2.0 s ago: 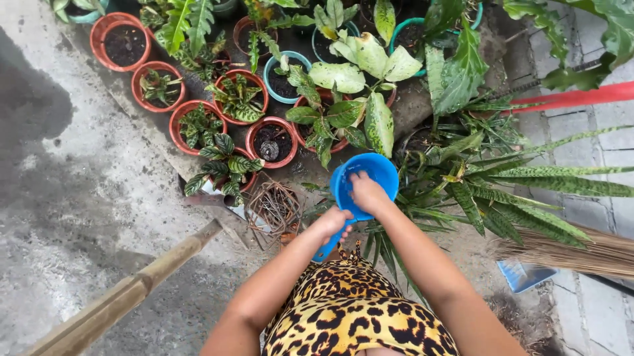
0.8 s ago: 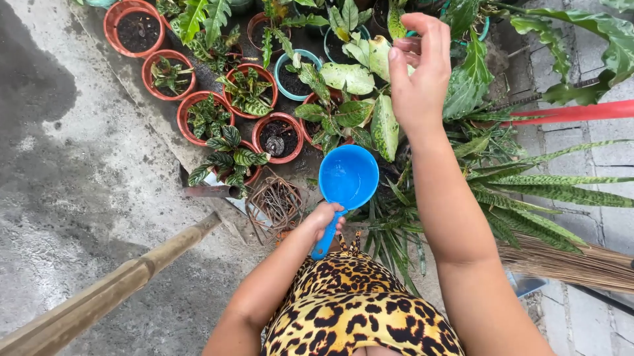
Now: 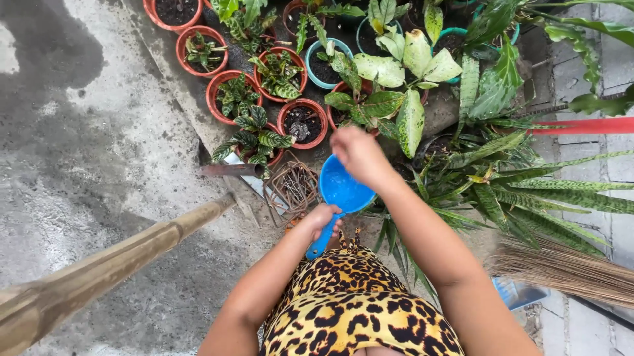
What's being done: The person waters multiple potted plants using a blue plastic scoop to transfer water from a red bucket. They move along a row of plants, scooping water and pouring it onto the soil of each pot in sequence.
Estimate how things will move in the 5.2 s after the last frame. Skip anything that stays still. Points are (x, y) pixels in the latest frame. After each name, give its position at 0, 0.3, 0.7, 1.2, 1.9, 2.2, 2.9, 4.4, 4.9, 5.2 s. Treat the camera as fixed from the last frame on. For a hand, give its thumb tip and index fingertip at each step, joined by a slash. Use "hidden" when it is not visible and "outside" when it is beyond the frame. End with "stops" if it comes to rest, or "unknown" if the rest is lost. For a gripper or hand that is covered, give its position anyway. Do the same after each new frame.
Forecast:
blue plastic scoop: (346, 187) (343, 190) (321, 199) (307, 205) (310, 218) (323, 215) (358, 212) (373, 232) (394, 272) (427, 283)
left hand: (342, 211)/(341, 215) (337, 217)/(336, 221) (316, 224)/(317, 228) (306, 228)/(308, 231) (307, 237)/(308, 241) (312, 240)/(314, 243) (344, 235)/(344, 239) (352, 252)/(348, 255) (370, 282)/(365, 283) (404, 296)/(398, 289)
right hand: (336, 152)/(333, 145) (338, 192)/(336, 195) (310, 154)/(307, 152) (281, 187)/(271, 172) (273, 202)/(260, 191) (317, 219)/(315, 206) (352, 210)/(351, 201) (358, 230)/(354, 224) (384, 267)/(379, 262) (421, 284)/(414, 277)

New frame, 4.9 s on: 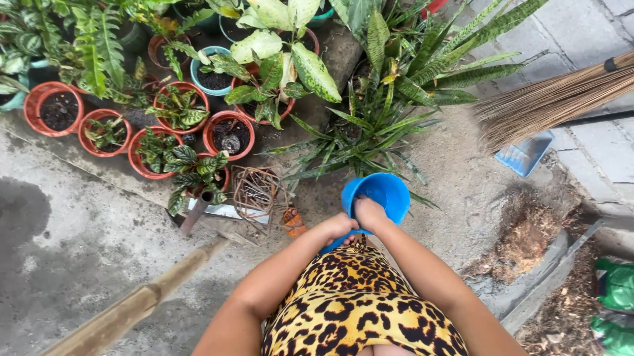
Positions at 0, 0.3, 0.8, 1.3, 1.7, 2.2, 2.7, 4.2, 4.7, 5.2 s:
blue plastic scoop: (373, 206) (406, 195) (399, 154) (371, 100) (358, 95) (324, 91) (325, 108) (338, 120) (322, 117) (324, 132)
left hand: (358, 227)/(356, 231) (394, 219)/(388, 217) (393, 179)/(393, 185) (365, 126)/(366, 128) (352, 121)/(352, 128) (327, 116)/(329, 122) (328, 134)/(329, 139) (339, 146)/(340, 151) (327, 145)/(329, 149) (325, 155)/(329, 162)
right hand: (357, 206)/(353, 206) (396, 199)/(389, 197) (385, 160)/(385, 163) outside (348, 110)/(349, 113) outside (289, 24)/(287, 30) (333, 120)/(335, 123) (314, 124)/(314, 120) (266, 46)/(268, 62)

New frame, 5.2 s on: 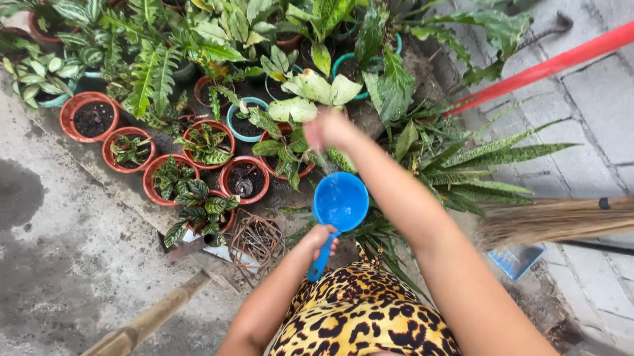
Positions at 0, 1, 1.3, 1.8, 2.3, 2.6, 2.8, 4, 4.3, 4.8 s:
blue plastic scoop: (340, 206) (328, 191) (337, 191) (343, 197) (351, 196) (355, 200) (345, 191) (362, 202) (355, 207) (368, 200)
left hand: (336, 229)/(338, 235) (329, 218)/(329, 222) (338, 219)/(337, 221) (341, 223)/(340, 227) (346, 224)/(347, 228) (351, 224)/(350, 228) (343, 218)/(342, 221) (354, 229)/(354, 232) (351, 232)/(350, 236) (359, 227)/(358, 231)
right hand: (311, 125)/(309, 137) (347, 79)/(355, 78) (334, 201)/(341, 197) (343, 77)/(337, 85) (341, 198)/(344, 196) (354, 177)/(348, 185) unknown

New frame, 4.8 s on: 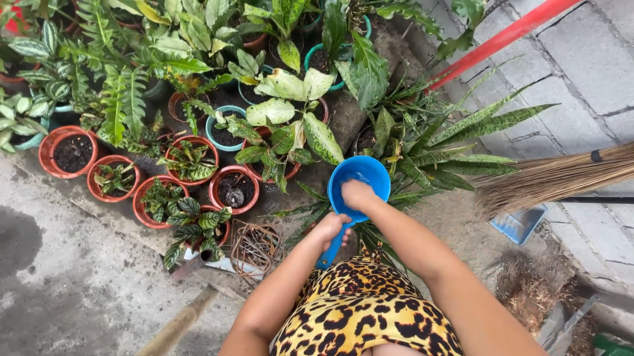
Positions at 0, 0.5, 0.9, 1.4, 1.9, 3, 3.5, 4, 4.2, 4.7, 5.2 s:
blue plastic scoop: (357, 192) (347, 183) (352, 190) (349, 202) (350, 211) (366, 218) (356, 205) (360, 214) (340, 210) (316, 210) (322, 201)
small yellow-green leaf piece: hidden hidden hidden hidden hidden hidden hidden hidden hidden (388, 158) (428, 130)
left hand: (352, 220)/(352, 224) (346, 210)/(348, 211) (348, 217)/(348, 221) (343, 228)/(342, 230) (340, 237)/(340, 241) (352, 241)/(350, 243) (346, 231)/(346, 236) (348, 238)/(346, 242) (332, 235)/(332, 240) (312, 237)/(313, 243) (317, 228)/(315, 231)
right hand: (346, 194)/(347, 194) (382, 87)/(378, 75) (343, 196)/(343, 197) (346, 205)/(342, 197) (428, 165)/(421, 155) (350, 220)/(348, 217) (428, 170)/(428, 158) (364, 211)/(364, 213) (387, 210)/(384, 209) (382, 159)/(392, 158) (434, 119)/(435, 128)

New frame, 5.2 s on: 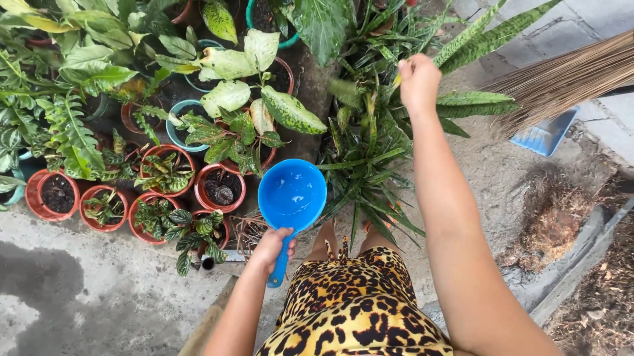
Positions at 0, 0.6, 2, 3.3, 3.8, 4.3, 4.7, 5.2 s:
blue plastic scoop: (291, 200) (324, 194) (306, 225) (390, 210) (437, 204) (437, 195) (471, 152) (487, 141)
left hand: (293, 230)/(291, 235) (321, 223)/(322, 226) (301, 251)/(300, 252) (386, 238)/(385, 244) (440, 238)/(440, 244) (450, 211)/(449, 216) (468, 187)/(471, 193) (506, 151)/(510, 159)
right hand: (401, 63)/(404, 75) (322, 192)/(317, 189) (327, 226)/(331, 223) (385, 200)/(383, 203) (424, 214)/(424, 205) (469, 150)/(477, 142) (434, 153)/(433, 154) (500, 102)/(501, 93)

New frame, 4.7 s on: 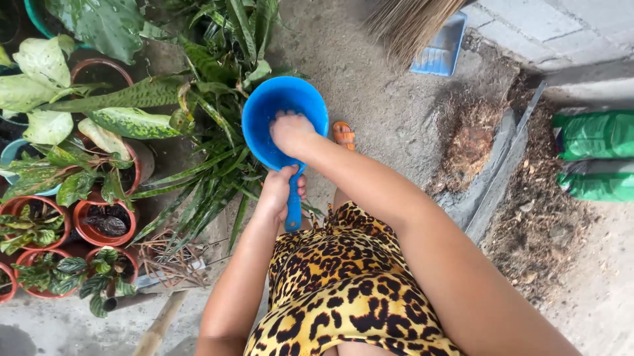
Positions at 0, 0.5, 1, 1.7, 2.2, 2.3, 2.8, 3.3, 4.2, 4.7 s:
blue plastic scoop: (285, 130) (305, 110) (311, 81) outside outside outside outside outside (326, 9) (325, 2)
left hand: (296, 167)/(298, 174) (328, 116)/(333, 123) (329, 109)/(322, 112) (348, 7)/(356, 7) outside outside outside outside (356, 1)/(360, 3) (362, 1)/(367, 1)
right hand: (274, 132)/(277, 132) (259, 79)/(252, 68) (270, 60)/(269, 58) (318, 6)/(315, 3) outside outside outside outside outside (328, 10)/(323, 20)

